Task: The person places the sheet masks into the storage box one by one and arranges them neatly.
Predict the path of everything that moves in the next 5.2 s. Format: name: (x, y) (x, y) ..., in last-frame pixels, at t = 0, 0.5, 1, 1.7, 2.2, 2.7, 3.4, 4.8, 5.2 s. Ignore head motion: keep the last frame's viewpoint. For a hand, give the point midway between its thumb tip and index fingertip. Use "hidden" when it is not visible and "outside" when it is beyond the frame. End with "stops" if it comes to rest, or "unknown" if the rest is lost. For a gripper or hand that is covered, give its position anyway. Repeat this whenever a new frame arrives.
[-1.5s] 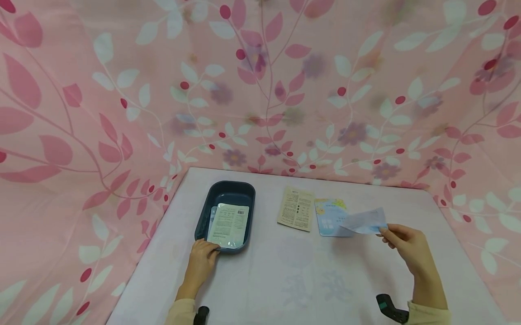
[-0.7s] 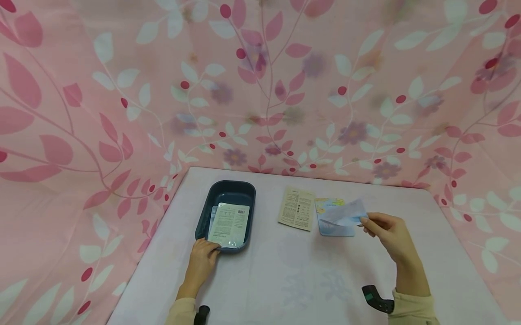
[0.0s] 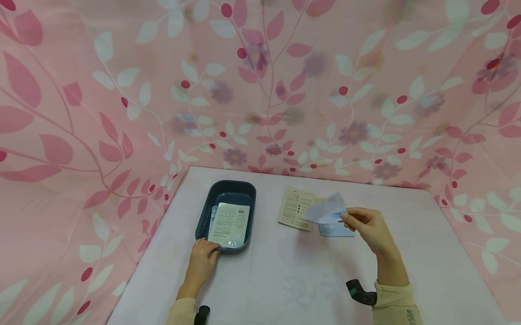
pale lavender-white sheet mask packet: (326, 210) (308, 209) (297, 210) (287, 209) (280, 207) (272, 208) (251, 213) (238, 220) (232, 220)
right hand: (342, 217) (323, 214) (310, 214) (300, 212) (292, 209) (282, 208) (259, 213) (249, 232) (246, 228)

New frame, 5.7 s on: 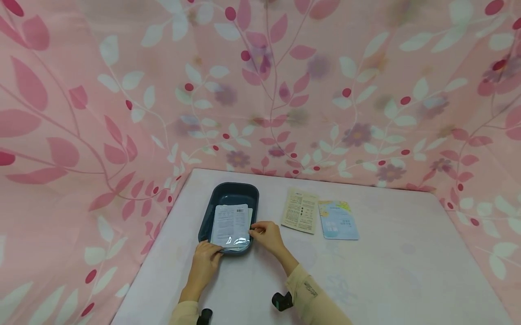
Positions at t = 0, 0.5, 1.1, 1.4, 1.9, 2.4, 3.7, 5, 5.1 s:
right hand: (249, 231) (260, 227) (312, 221) (329, 221) (346, 223) (360, 228) (360, 237) stops

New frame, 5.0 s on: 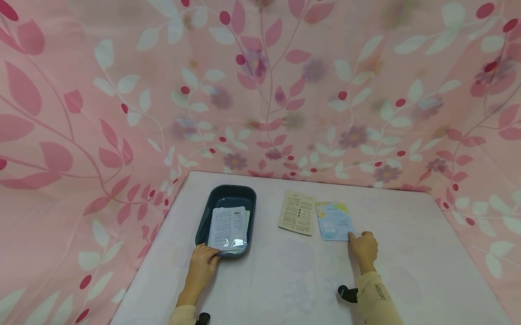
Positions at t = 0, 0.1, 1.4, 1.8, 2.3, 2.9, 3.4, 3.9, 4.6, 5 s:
right hand: (358, 237) (358, 237) (352, 238) (352, 239) (352, 236) (351, 230) (351, 225) (350, 218) (346, 212) (341, 207)

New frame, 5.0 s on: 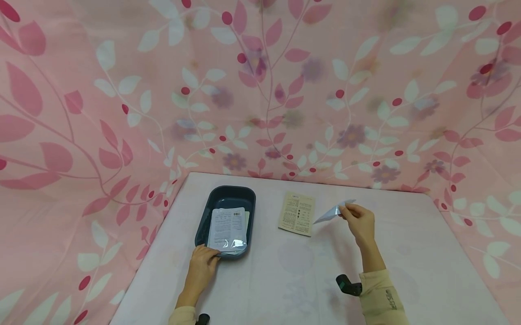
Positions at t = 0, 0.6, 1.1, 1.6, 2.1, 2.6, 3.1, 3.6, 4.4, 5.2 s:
blue and yellow sheet mask packet: (333, 212) (319, 206) (299, 204) (287, 205) (275, 204) (265, 205) (253, 206) (243, 210) (230, 213) (223, 218)
right hand: (341, 208) (325, 200) (304, 199) (291, 200) (280, 199) (267, 199) (254, 201) (244, 204) (229, 210) (222, 212)

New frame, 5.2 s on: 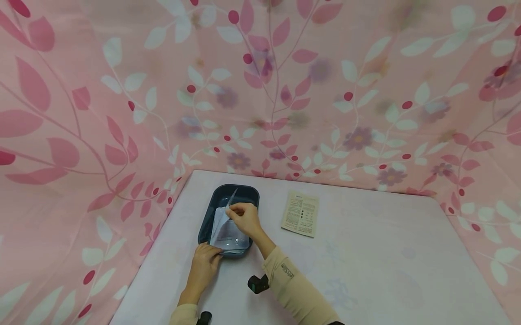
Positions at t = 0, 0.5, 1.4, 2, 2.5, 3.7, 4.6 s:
right hand: (225, 211) (238, 218) (240, 230) (241, 233) (242, 233) (304, 228) (323, 236)

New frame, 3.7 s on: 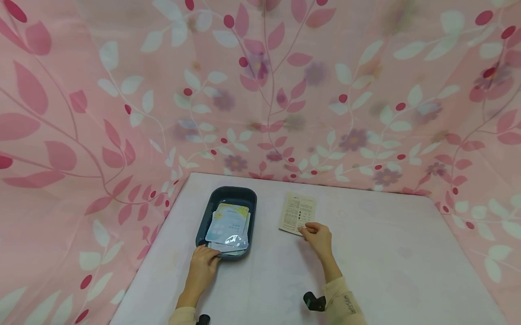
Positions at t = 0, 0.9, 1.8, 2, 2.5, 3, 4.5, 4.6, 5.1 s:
right hand: (301, 229) (321, 236) (309, 238) (308, 236) (307, 235) (307, 231) (304, 213) (304, 213) (298, 209)

